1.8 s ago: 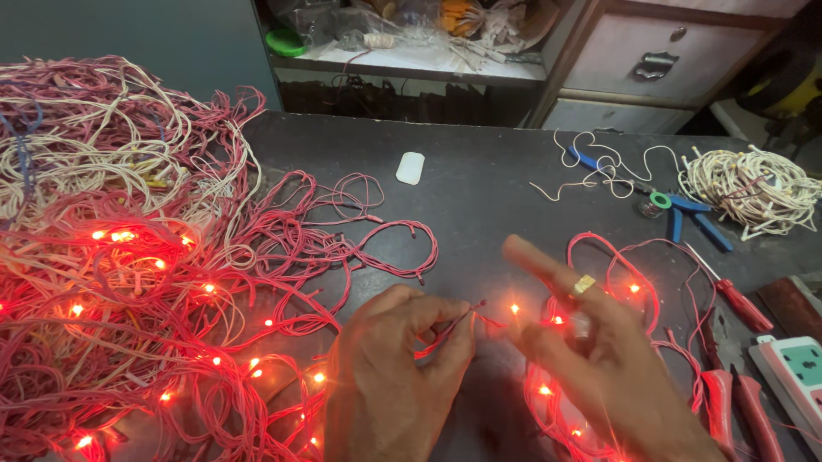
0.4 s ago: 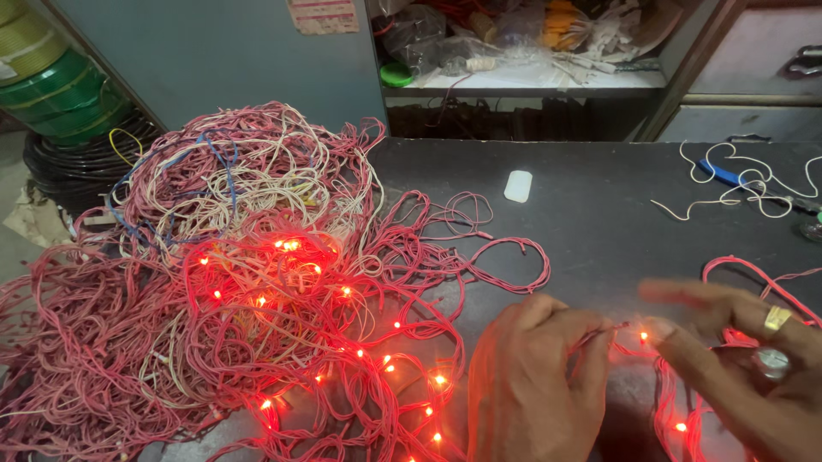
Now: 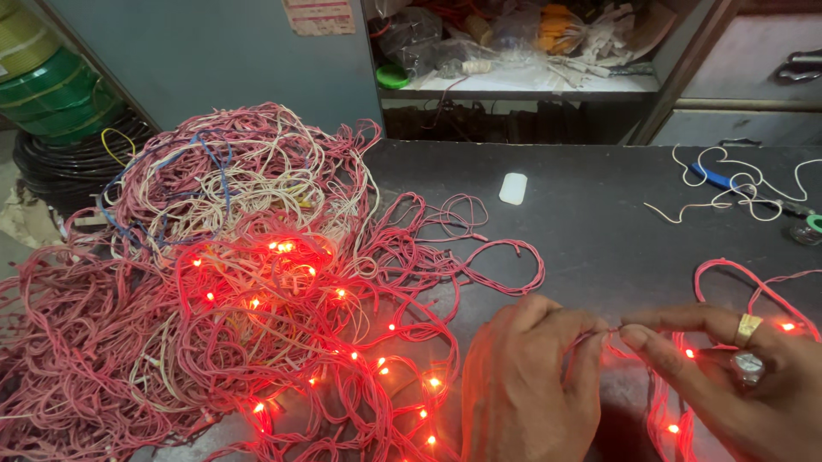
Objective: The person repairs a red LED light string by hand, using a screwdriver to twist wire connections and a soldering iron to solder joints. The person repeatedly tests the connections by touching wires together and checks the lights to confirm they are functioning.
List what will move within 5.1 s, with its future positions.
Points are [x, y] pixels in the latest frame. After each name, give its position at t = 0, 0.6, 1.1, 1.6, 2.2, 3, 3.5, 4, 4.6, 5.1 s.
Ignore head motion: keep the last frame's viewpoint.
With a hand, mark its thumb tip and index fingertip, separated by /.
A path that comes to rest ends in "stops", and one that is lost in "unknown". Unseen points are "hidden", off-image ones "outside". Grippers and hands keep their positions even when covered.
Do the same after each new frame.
clear-handled tester screwdriver: [746, 367] [711, 374] [704, 375] [726, 376] [716, 373] [731, 359] [763, 350] [776, 335] hidden hidden
left hand: [600, 336]/[599, 324] [607, 342]/[605, 330] [601, 345]/[604, 330] [607, 334]/[606, 324] [614, 336]/[607, 322] [526, 296]/[525, 287] [534, 345]/[522, 358] [531, 408]/[527, 399] [533, 386]/[526, 379] [534, 390]/[534, 383]
right hand: [654, 348]/[649, 325] [651, 341]/[649, 327] [651, 349]/[648, 335] [649, 342]/[648, 330] [649, 345]/[645, 325] [655, 349]/[647, 332] [685, 337]/[678, 320] [692, 315]/[700, 282] [578, 407]/[565, 390] [592, 417]/[580, 404]

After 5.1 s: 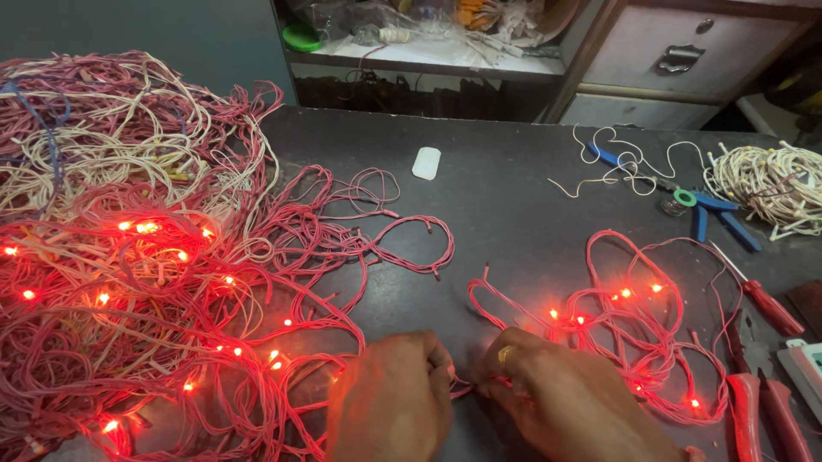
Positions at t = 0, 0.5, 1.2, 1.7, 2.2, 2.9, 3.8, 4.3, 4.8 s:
clear-handled tester screwdriver: hidden [619, 323] [583, 334] [580, 334] [578, 334] [580, 332] [575, 331] [556, 335] [554, 333]
right hand: [497, 394]/[487, 383] [700, 302]/[625, 316] [627, 316]/[588, 341] [621, 319]/[582, 343] [623, 319]/[582, 344] [624, 319]/[585, 343] [615, 312]/[572, 336] [602, 313]/[547, 319] [595, 313]/[537, 313]

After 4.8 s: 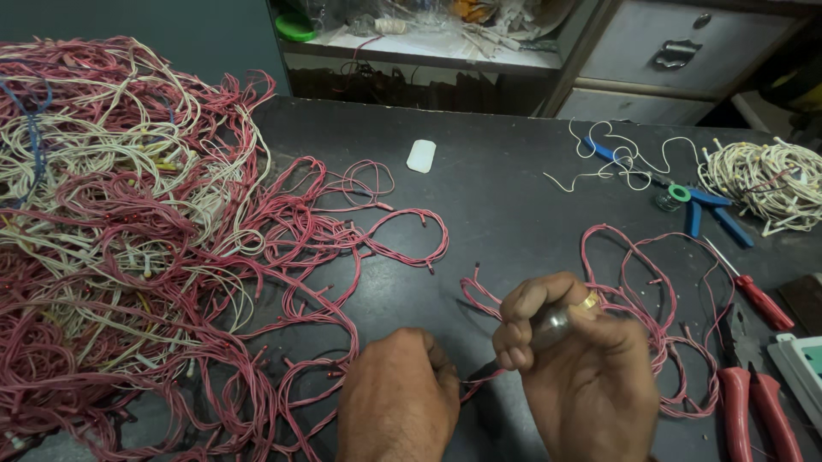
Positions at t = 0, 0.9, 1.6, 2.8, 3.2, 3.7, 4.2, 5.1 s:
clear-handled tester screwdriver: [547, 331] [550, 332] [570, 336] [595, 329] [606, 327] [587, 340] [578, 337] [577, 350]
left hand: [446, 374]/[440, 373] [442, 371]/[435, 370] [445, 389]/[427, 390] [494, 346]/[498, 333] [501, 319]/[500, 307] [497, 325]/[498, 311] [492, 329]/[492, 316] [491, 331]/[495, 313]
right hand: [589, 311]/[531, 311] [597, 313]/[539, 318] [528, 318]/[523, 306] [529, 331]/[518, 311] [541, 320]/[523, 306] [529, 326]/[526, 319] [528, 321]/[528, 318] [523, 331]/[520, 322]

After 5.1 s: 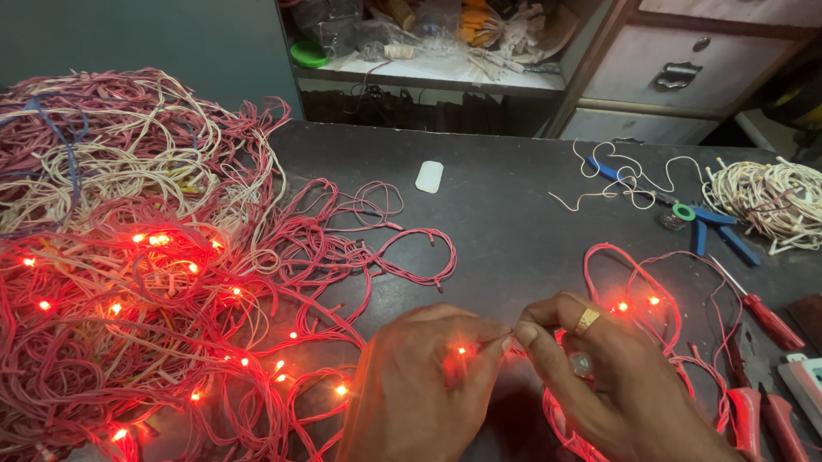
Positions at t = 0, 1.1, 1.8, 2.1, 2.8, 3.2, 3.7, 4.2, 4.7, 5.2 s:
red LED light string: [280, 371] [267, 378] [275, 369] [293, 358] [312, 325] [299, 329] [297, 337] [285, 354] [353, 379] [339, 387]
clear-handled tester screwdriver: [581, 364] [596, 372] [598, 363] [602, 365] [581, 350] [595, 352] [615, 354] [596, 353] [647, 339] hidden
left hand: [495, 346]/[500, 328] [511, 363]/[512, 345] [502, 343]/[504, 332] [509, 344]/[507, 331] [501, 349]/[512, 329] [513, 345]/[515, 326] [503, 331]/[507, 322] [508, 339]/[505, 326] [295, 234]/[309, 229] [222, 229]/[228, 221]
right hand: [527, 346]/[525, 337] [544, 354]/[538, 345] [541, 346]/[529, 340] [537, 349]/[532, 339] [538, 332]/[532, 352] [554, 337]/[540, 335] [537, 344]/[527, 327] [541, 334]/[537, 325] [586, 326]/[580, 310] [685, 270]/[673, 281]

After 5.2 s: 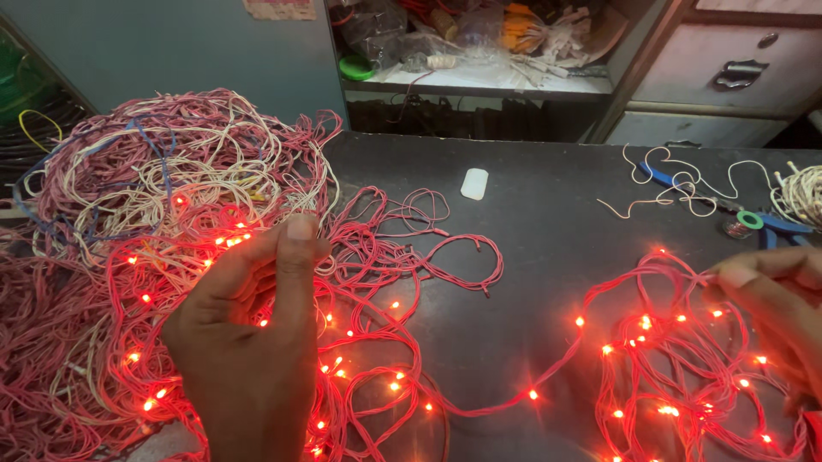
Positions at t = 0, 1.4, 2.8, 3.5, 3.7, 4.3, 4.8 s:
red LED light string: [392, 380] [392, 372] [338, 359] [345, 352] [350, 351] [520, 349] [509, 334]
clear-handled tester screwdriver: hidden [694, 352] hidden [601, 410] [601, 405] [647, 389] [682, 378]
left hand: [299, 232]/[302, 225] [255, 241]/[249, 232] [221, 303]/[201, 323] [307, 338]/[286, 386] [308, 338]/[294, 357] [615, 401]/[591, 379] [579, 383]/[568, 366]
right hand: [741, 279]/[728, 290] [633, 335]/[632, 305] [500, 409]/[497, 384] [532, 390]/[535, 364] [536, 386]/[538, 359] [617, 344]/[612, 325] [618, 374]/[607, 353]

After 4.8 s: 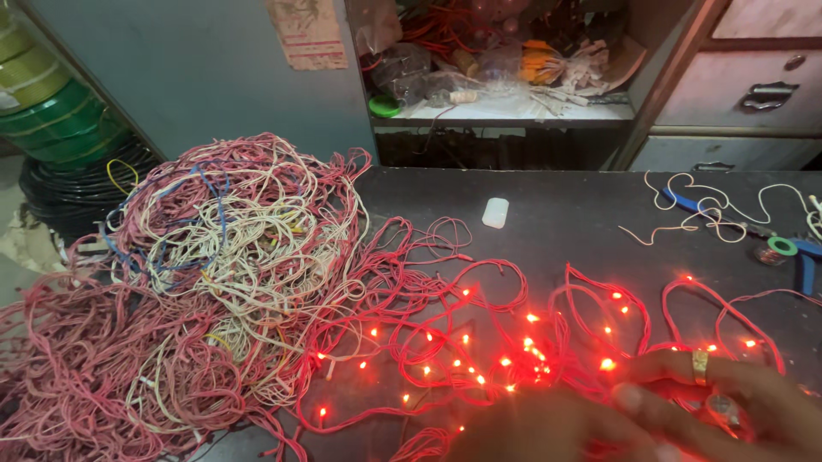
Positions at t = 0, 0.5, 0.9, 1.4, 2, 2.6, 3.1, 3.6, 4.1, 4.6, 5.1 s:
red LED light string: [537, 362] [548, 379] [586, 367] [595, 387] [600, 385] [622, 366] [610, 364] [591, 387] [657, 391] [657, 391] [621, 385]
clear-handled tester screwdriver: [722, 411] hidden hidden hidden hidden hidden [660, 422] [722, 410] [803, 394] outside outside
loose loops of unlit pink wire: [415, 272] [415, 272] [415, 272] [415, 272] [415, 272] [415, 272] [415, 272] [433, 265] [412, 251] [466, 267] [466, 267]
tangled pile of pink and white wires: [205, 272] [205, 272] [205, 272] [205, 272] [205, 272] [205, 272] [205, 272] [223, 283] [270, 259] [339, 260] [339, 260]
left hand: [605, 411]/[594, 394] [329, 367]/[308, 352] [613, 459]/[616, 421] [448, 356]/[444, 326] [388, 320]/[382, 318] [585, 387]/[585, 374] [546, 355]/[550, 328] [445, 319]/[453, 283] [379, 291]/[388, 266] [463, 328]/[440, 307] [535, 411]/[526, 362]
right hand: [653, 405]/[641, 384] [662, 394]/[653, 371] [663, 395]/[642, 342] [716, 426]/[694, 397] [751, 408]/[746, 390] [675, 376]/[676, 358] [613, 417]/[607, 395] [646, 414]/[643, 395] [731, 382]/[711, 356] outside [701, 406]/[692, 372]

